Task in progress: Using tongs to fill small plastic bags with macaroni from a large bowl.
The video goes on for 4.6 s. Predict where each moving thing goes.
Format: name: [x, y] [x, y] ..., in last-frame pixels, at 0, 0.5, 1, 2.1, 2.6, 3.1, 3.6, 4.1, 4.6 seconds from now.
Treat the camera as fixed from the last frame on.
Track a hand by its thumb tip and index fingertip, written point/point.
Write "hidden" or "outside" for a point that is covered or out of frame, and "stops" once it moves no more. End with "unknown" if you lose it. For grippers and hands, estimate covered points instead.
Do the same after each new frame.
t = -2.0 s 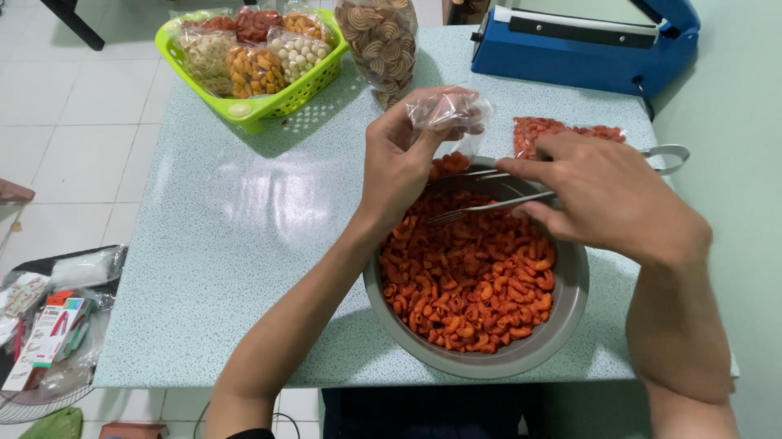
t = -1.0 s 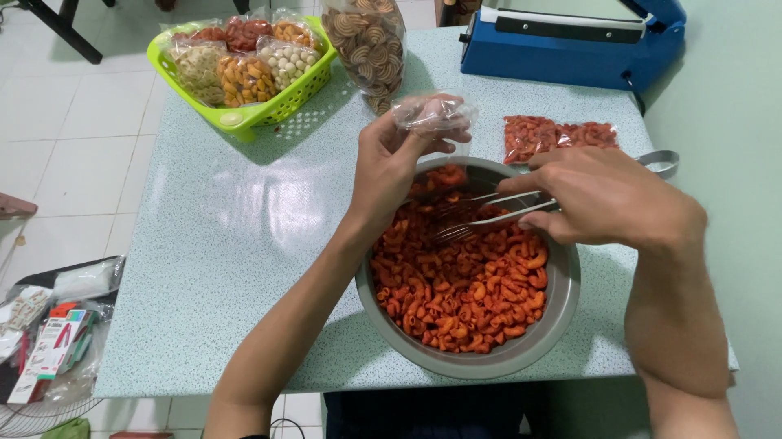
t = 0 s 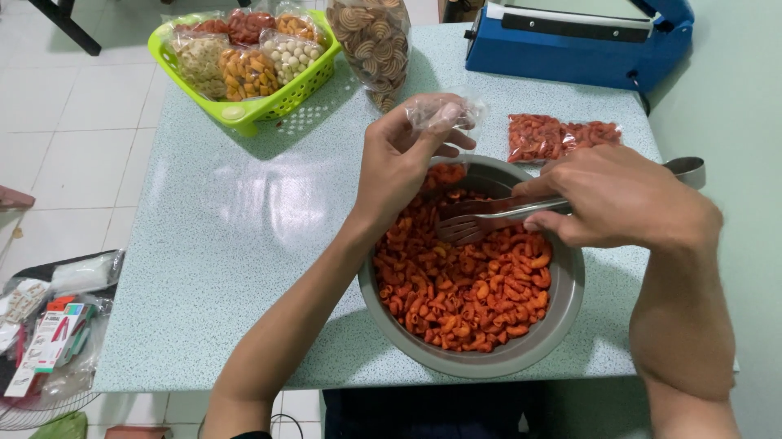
left hand: [454, 117]/[465, 104] [452, 119]/[462, 104] [497, 169]/[494, 161] [498, 178]/[504, 144] [481, 173]/[480, 130] [450, 119]/[463, 117] [450, 120]/[459, 113] [459, 126]/[466, 110] [460, 130]/[469, 119]
right hand: [526, 226]/[505, 203] [545, 219]/[527, 197] [648, 171]/[620, 127] [607, 180]/[602, 114] [669, 255]/[650, 167] [518, 232]/[508, 196] [521, 236]/[508, 202] [537, 225]/[515, 203] [610, 222]/[592, 180]

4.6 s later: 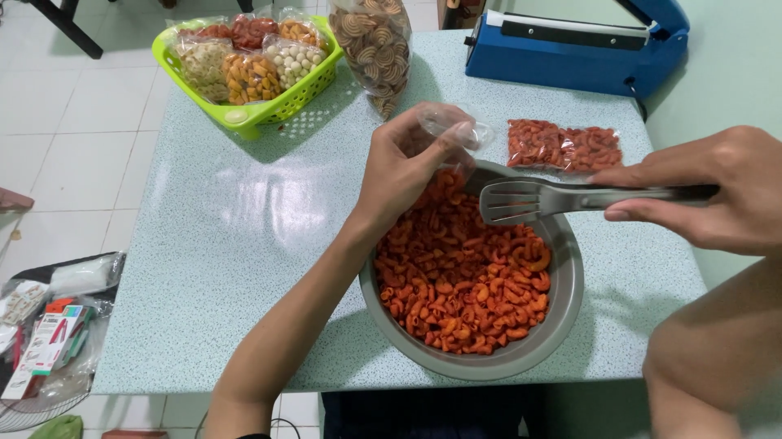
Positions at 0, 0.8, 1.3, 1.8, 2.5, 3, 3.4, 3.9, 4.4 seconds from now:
left hand: [463, 135]/[471, 124] [493, 186]/[502, 153] [490, 175]/[501, 156] [497, 198]/[509, 158] [491, 198]/[504, 146] [494, 208]/[513, 152] [494, 218]/[512, 154] [483, 166]/[495, 150] [483, 157]/[492, 135]
right hand: [609, 227]/[591, 185] [594, 196]/[585, 147] [626, 189]/[619, 137] [604, 199]/[597, 151] [607, 209]/[597, 176] [580, 223]/[572, 176] [592, 216]/[583, 154] [661, 149]/[666, 106] [487, 155]/[500, 132]

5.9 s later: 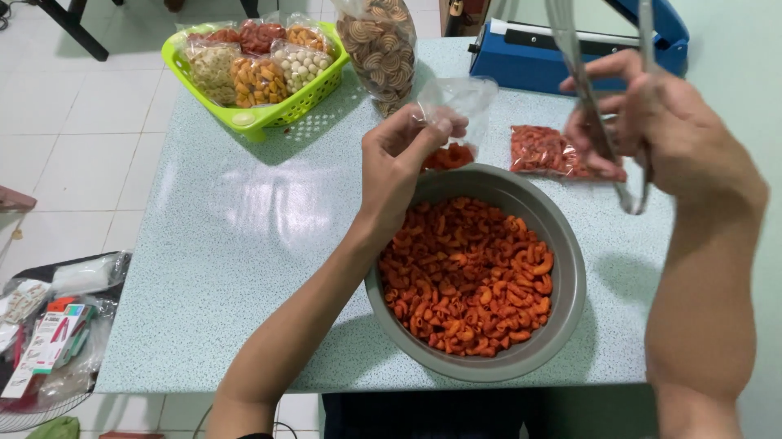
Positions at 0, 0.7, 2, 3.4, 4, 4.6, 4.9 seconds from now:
left hand: [448, 125]/[454, 125] [443, 119]/[454, 110] [464, 132]/[470, 121] [512, 199]/[505, 192] [493, 177]/[503, 143] [478, 145]/[479, 135] [460, 131]/[466, 120]
right hand: [632, 72]/[569, 96] [525, 243]/[498, 194] [519, 229]/[487, 217] [607, 204]/[573, 145] [668, 193]/[666, 112] [546, 236]/[528, 195] [556, 242]/[544, 206]

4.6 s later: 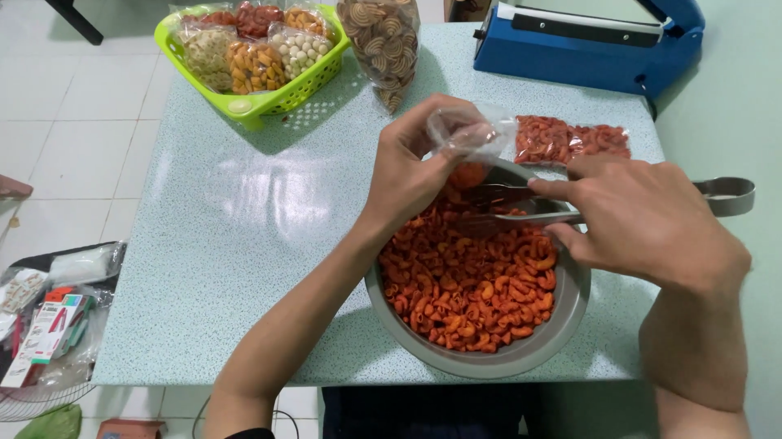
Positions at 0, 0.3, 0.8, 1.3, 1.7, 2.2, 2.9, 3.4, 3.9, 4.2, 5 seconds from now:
left hand: [483, 138]/[483, 127] [464, 123]/[470, 111] [450, 124]/[471, 128] [472, 139]/[473, 124] [486, 149]/[492, 139] [511, 197]/[511, 180] [513, 230]/[524, 172] [487, 145]/[505, 138] [486, 134]/[506, 116] [481, 135]/[502, 122] [514, 186]/[499, 152]
right hand: [551, 231]/[533, 189] [561, 238]/[549, 201] [541, 234]/[515, 203] [569, 221]/[544, 191] [663, 219]/[612, 171] [621, 196]/[599, 137] [623, 201]/[601, 144] [687, 219]/[683, 152] [537, 241]/[515, 173] [479, 212]/[474, 188] [517, 190]/[505, 145]

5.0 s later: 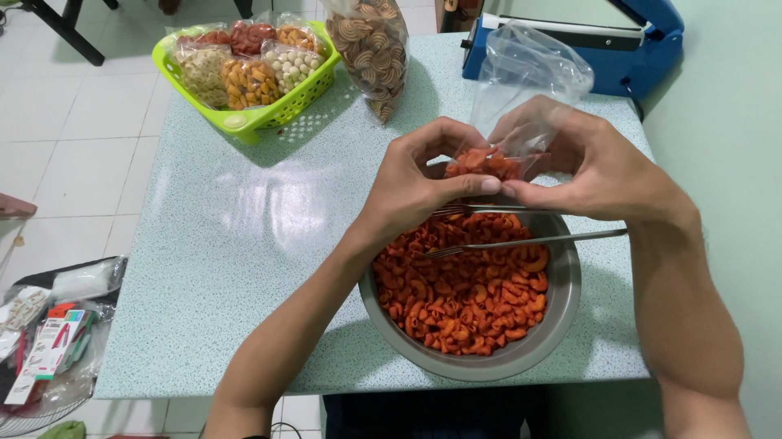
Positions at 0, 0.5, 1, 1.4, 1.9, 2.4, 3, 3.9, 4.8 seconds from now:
left hand: [499, 186]/[484, 154] [493, 179]/[489, 147] [488, 165]/[485, 164] [481, 166]/[490, 137] [479, 162]/[485, 158] [471, 148]/[446, 139] [463, 172]/[458, 172] [482, 244]/[501, 185] [453, 130]/[463, 122]
right hand: [504, 191]/[490, 147] [509, 187]/[508, 145] [512, 192]/[501, 157] [495, 197]/[484, 169] [539, 155]/[547, 126] [507, 154]/[529, 138] [524, 186]/[487, 174] [489, 203]/[477, 173] [519, 237]/[510, 188]

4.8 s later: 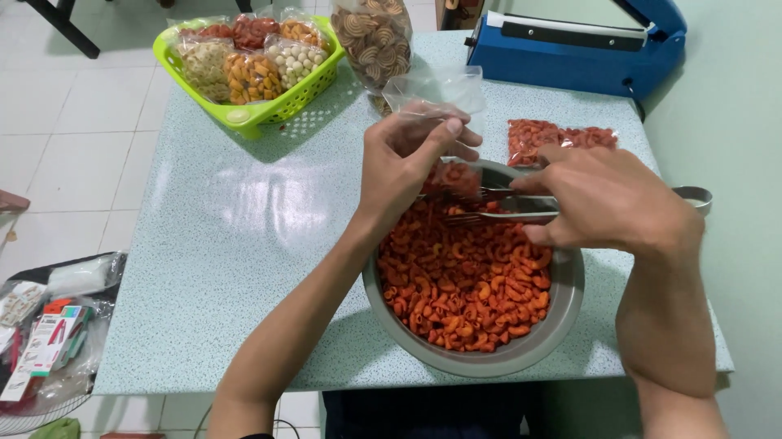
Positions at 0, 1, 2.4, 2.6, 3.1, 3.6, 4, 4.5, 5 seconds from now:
left hand: [460, 127]/[469, 120] [463, 130]/[468, 127] [507, 198]/[497, 195] [506, 189]/[504, 184] [497, 202]/[508, 182] [486, 207]/[492, 187] [494, 206]/[503, 189] [500, 217]/[494, 211] [491, 202]/[506, 166]
right hand: [522, 235]/[514, 186] [512, 239]/[537, 226] [608, 189]/[599, 127] [598, 183]/[599, 128] [593, 200]/[577, 135] [618, 196]/[591, 142] [615, 180]/[601, 125] [595, 203]/[577, 152] [626, 207]/[621, 112]

